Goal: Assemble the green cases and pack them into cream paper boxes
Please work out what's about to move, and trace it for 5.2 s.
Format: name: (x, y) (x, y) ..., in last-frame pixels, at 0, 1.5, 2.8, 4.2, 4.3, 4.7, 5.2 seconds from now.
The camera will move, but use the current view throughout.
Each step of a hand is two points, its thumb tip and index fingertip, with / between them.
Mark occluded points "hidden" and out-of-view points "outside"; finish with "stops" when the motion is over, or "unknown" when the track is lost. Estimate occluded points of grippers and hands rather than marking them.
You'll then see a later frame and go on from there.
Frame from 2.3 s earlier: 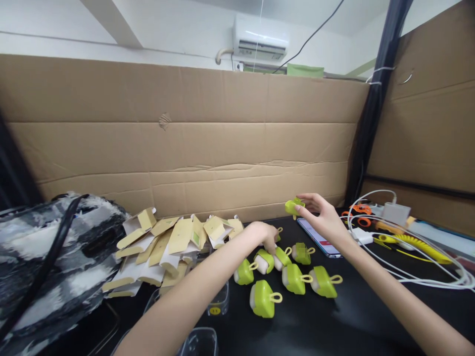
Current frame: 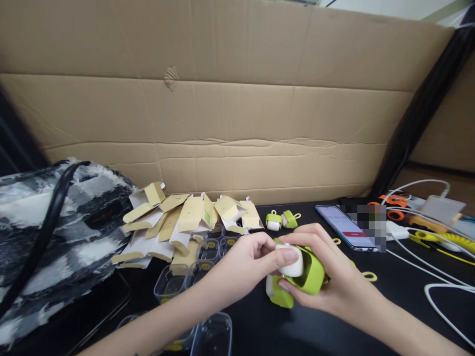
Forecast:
green lid with loop: (307, 271) (285, 264) (289, 271) (305, 228) stops
white rounded insert: (290, 261) (285, 279) (294, 283) hidden hidden hidden hidden
green lid with loop: (280, 292) (280, 292) (280, 292) (280, 292) (281, 295) (281, 289) (252, 313)
clear plastic case: (213, 336) (213, 336) (213, 336) (213, 336) (213, 336) (211, 355) outside
left hand: (303, 253)/(282, 262) (311, 297)/(297, 263) (324, 293)/(291, 255) (279, 336)/(261, 327) outside/(233, 324) outside/(222, 342) outside/(240, 286)
right hand: (283, 278)/(281, 247) (302, 289)/(305, 281) (290, 305)/(308, 282) (295, 283)/(271, 265) (306, 304)/(268, 295) (301, 303)/(266, 291) (272, 336)/(250, 304)

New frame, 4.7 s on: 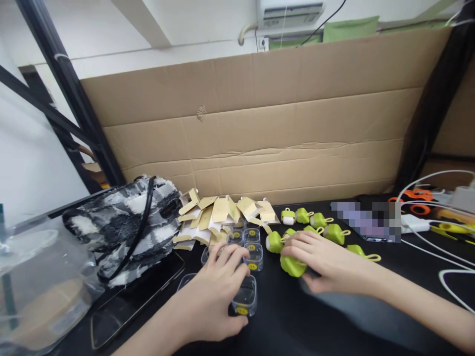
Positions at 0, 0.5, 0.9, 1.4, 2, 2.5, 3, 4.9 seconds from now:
green lid with loop: (294, 262) (264, 265) (253, 280) (259, 284) (251, 276) (252, 278) (252, 278) hidden
green lid with loop: (290, 238) (290, 238) (290, 238) (290, 238) (290, 238) (294, 239) (292, 235) (292, 280)
clear plastic case: (244, 295) (261, 295) (258, 300) (262, 304) (251, 291) (253, 294) (253, 294) hidden
clear plastic case: (186, 284) (186, 284) (186, 284) (186, 284) (186, 284) (188, 313) (307, 301) (291, 291)
left hand: (246, 321)/(251, 286) (259, 317)/(260, 250) (257, 314)/(254, 255) (255, 311)/(255, 263) (189, 308)/(193, 270) (185, 330)/(188, 289) (315, 329)/(298, 270) unknown
right hand: (310, 270)/(281, 261) (284, 281)/(267, 259) (275, 298)/(258, 277) (269, 312)/(255, 286) (253, 311)/(249, 264) (298, 244)/(284, 223) (289, 238)/(288, 227) (297, 295)/(280, 265)

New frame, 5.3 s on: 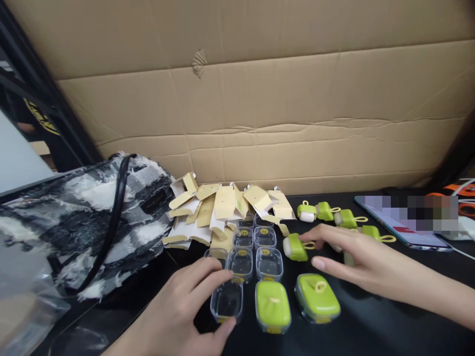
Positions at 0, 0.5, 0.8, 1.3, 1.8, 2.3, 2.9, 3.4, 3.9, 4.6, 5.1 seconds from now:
green lid with loop: (295, 247) (294, 246) (298, 240) (235, 296) (236, 301) (238, 306) stops
green lid with loop: (307, 212) (307, 212) (307, 212) (307, 212) (307, 212) (307, 212) (306, 212) (299, 200) (215, 262) (213, 265) (215, 268)
clear plastic case: (227, 300) (237, 300) (240, 307) (232, 318) (232, 320) (238, 329) stops
clear plastic case: (216, 259) (216, 259) (216, 259) (216, 259) (216, 259) (216, 259) (218, 266) (219, 269) (217, 276) (219, 279) (221, 282)
left hand: (221, 308)/(233, 280) (240, 319)/(245, 302) (230, 330)/(248, 284) (231, 335)/(228, 264) (232, 326)/(224, 258) (207, 284)/(214, 246) (205, 281)/(217, 244) (212, 289)/(220, 253) (218, 292)/(220, 255) stops
right hand: (312, 260)/(301, 244) (294, 255)/(294, 237) (300, 260)/(287, 229) (255, 318)/(231, 294) (251, 320)/(230, 312) (259, 277)/(252, 246) (303, 213)/(305, 206) (291, 212)/(286, 192) (221, 277)/(204, 255) (218, 280)/(202, 260) (218, 285)/(204, 261)

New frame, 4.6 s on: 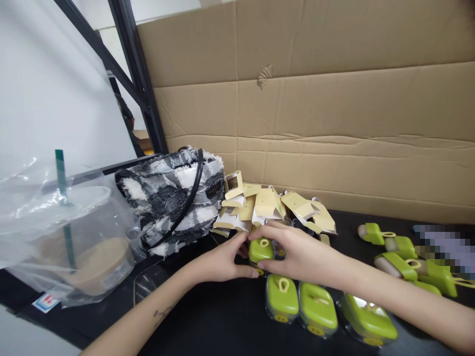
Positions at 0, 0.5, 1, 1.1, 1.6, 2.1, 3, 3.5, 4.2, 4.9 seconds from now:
green lid with loop: (371, 233) (371, 233) (371, 233) (371, 233) (371, 231) (371, 229) (295, 246) (293, 251) (291, 256) (287, 259)
clear plastic case: (285, 259) (285, 259) (285, 259) (285, 259) (285, 259) (285, 259) (285, 259) (287, 268) stops
left hand: (260, 279)/(260, 245) (260, 278)/(260, 246) (260, 276)/(259, 248) (259, 275)/(259, 248) (255, 269)/(266, 250) (255, 259)/(268, 241) (283, 277)/(283, 259) (283, 273)/(274, 246) (281, 274)/(277, 242) (281, 270)/(277, 243)
right hand: (264, 265)/(249, 244) (262, 270)/(250, 246) (260, 271)/(250, 249) (261, 262)/(253, 250) (327, 209)/(322, 213) (364, 224)/(361, 221) (296, 264)/(285, 233) (294, 267)/(286, 242) (291, 270)/(280, 250) (291, 273)/(281, 262)

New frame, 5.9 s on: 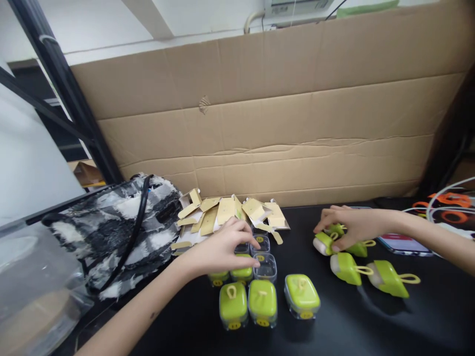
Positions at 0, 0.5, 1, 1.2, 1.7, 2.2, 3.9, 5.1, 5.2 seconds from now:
green lid with loop: (324, 243) (291, 233) (275, 249) (264, 253) (271, 254) (270, 259) stops
left hand: (260, 269)/(261, 256) (254, 269)/(260, 272) (248, 271)/(250, 277) (248, 270)/(249, 276) (250, 264)/(257, 270) (255, 301)/(265, 277) (257, 233)/(253, 231) (325, 220)/(321, 230) (328, 224)/(321, 230)
right hand: (335, 248)/(317, 237) (294, 243)/(282, 221) (264, 235)/(261, 241) (265, 258)/(256, 239) (270, 270)/(263, 247) (272, 276)/(262, 254) unknown

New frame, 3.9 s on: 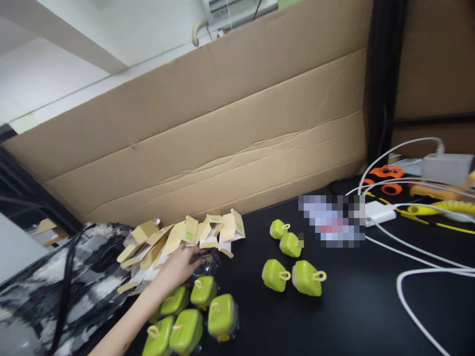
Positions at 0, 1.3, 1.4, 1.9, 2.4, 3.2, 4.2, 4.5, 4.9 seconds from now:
green lid with loop: (307, 278) (307, 278) (307, 278) (307, 278) (301, 278) (301, 242) (270, 266) stops
clear plastic case: hidden (237, 258) (250, 256) (263, 250) (263, 256) (262, 256) (269, 282) stops
left hand: (204, 257)/(204, 255) (234, 243)/(236, 252) (248, 241)/(246, 248) (260, 241)/(258, 235) (262, 249)/(259, 241) (259, 263)/(269, 257) (270, 291)/(269, 230) (270, 293)/(271, 234) (272, 291)/(271, 236)

